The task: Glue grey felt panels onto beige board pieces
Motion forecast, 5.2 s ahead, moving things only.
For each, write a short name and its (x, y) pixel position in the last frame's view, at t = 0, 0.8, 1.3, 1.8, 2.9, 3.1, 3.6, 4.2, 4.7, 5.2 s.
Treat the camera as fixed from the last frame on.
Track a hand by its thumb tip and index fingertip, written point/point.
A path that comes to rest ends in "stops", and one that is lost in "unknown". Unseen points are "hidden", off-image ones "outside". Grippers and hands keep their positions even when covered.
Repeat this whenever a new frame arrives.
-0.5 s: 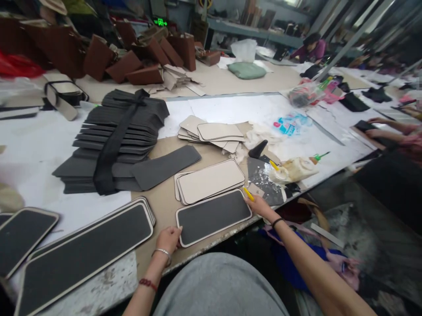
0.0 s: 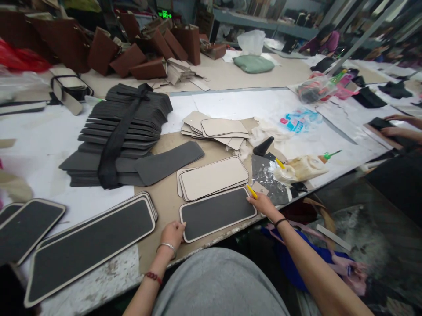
yellow-handled glue brush: (253, 191) (253, 194) (251, 194) (250, 193) (259, 176) (269, 173) (233, 165) (234, 161) (310, 160) (296, 169)
left hand: (184, 223)/(182, 234) (185, 222)/(184, 232) (185, 222)/(184, 231) (185, 222)/(185, 232) (182, 223)/(184, 230) (182, 222)/(182, 231) (196, 200)/(196, 194) (194, 200)/(196, 195) stops
right hand: (248, 198)/(250, 201) (249, 198)/(250, 201) (248, 198)/(249, 198) (248, 198)/(250, 200) (254, 177)/(256, 185) (261, 170)/(258, 179) (223, 162)/(224, 168) (227, 160)/(229, 165) (303, 158)/(304, 164) (291, 172)/(290, 172)

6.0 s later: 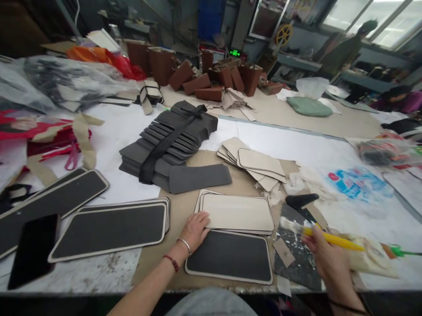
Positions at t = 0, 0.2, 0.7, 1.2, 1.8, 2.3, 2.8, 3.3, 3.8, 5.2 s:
yellow-handled glue brush: (264, 214) (246, 205) (228, 196) (244, 199) (289, 214) (238, 221) (240, 220) (231, 208) (249, 203) (264, 233)

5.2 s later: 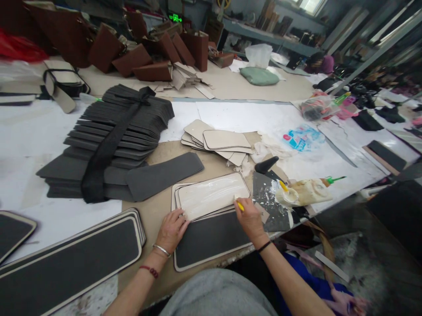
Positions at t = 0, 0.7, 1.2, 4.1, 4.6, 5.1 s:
yellow-handled glue brush: (240, 205) (205, 201) (258, 185) (246, 179) (262, 205) (245, 184)
grey felt panel: (165, 176) (165, 176) (165, 176) (236, 166) (216, 216) (212, 197)
right hand: (234, 203)/(233, 204) (198, 200)/(198, 203) (252, 182)/(252, 184) (239, 191)/(236, 186) (260, 210)/(257, 211) (244, 193)/(246, 191)

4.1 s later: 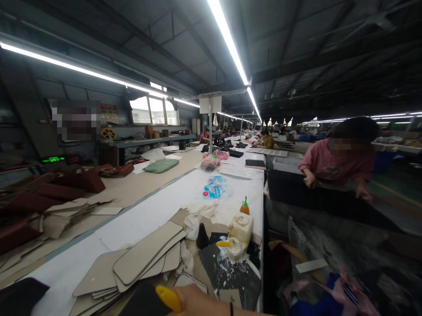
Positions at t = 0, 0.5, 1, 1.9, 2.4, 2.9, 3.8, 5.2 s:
yellow-handled glue brush: (169, 298) (218, 295) (192, 284) (196, 281) (190, 291) (193, 282) (195, 271) outside
grey felt panel: (145, 301) outside outside outside outside outside outside outside
right hand: outside (218, 307)/(219, 309) (196, 300)/(200, 292) (197, 291)/(200, 291) (202, 287)/(198, 288) (199, 289)/(200, 289) (194, 284)/(200, 288) outside

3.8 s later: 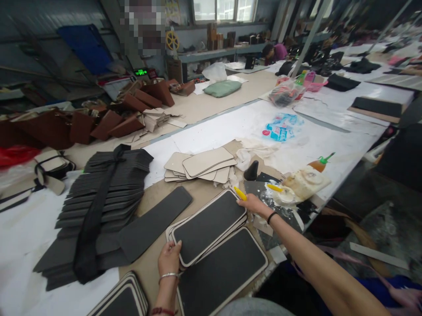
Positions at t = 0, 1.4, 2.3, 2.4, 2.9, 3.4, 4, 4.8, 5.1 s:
yellow-handled glue brush: (241, 194) (262, 247) (263, 245) (263, 245) (264, 240) (254, 225) (253, 228) (266, 238) (263, 239)
beige board piece: (209, 226) (209, 305) (213, 291) (214, 290) (218, 283) (220, 274) stops
grey felt panel: (209, 226) (218, 283) (222, 278) (222, 279) (221, 279) (221, 273) stops
left hand: (180, 241)/(177, 245) (180, 304)/(174, 314) (183, 300)/(178, 312) (183, 300)/(178, 311) (185, 299)/(177, 298) (212, 295)/(208, 273) (211, 296)/(208, 273) (211, 294)/(210, 273) (169, 304)/(171, 298)
right hand: (237, 201)/(242, 206) (256, 254)/(262, 261) (259, 252)/(265, 259) (259, 252)/(265, 258) (260, 246)/(263, 249) (253, 231)/(256, 233) (253, 235)/(257, 236) (266, 245)/(268, 246) (260, 246)/(264, 247)

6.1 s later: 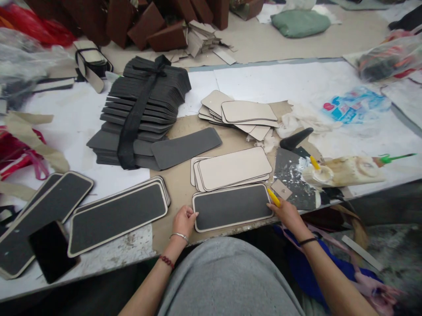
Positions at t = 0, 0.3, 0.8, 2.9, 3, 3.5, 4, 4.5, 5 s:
yellow-handled glue brush: (274, 197) (273, 198) (294, 176) hidden (392, 191) (222, 162) (267, 151) (252, 166) (226, 170)
left hand: (196, 213)/(192, 216) (196, 213)/(193, 216) (199, 198)/(198, 194) (207, 191)/(210, 187) stops
right hand: (269, 203)/(272, 206) (269, 204)/(271, 204) (287, 171)/(276, 178) unknown

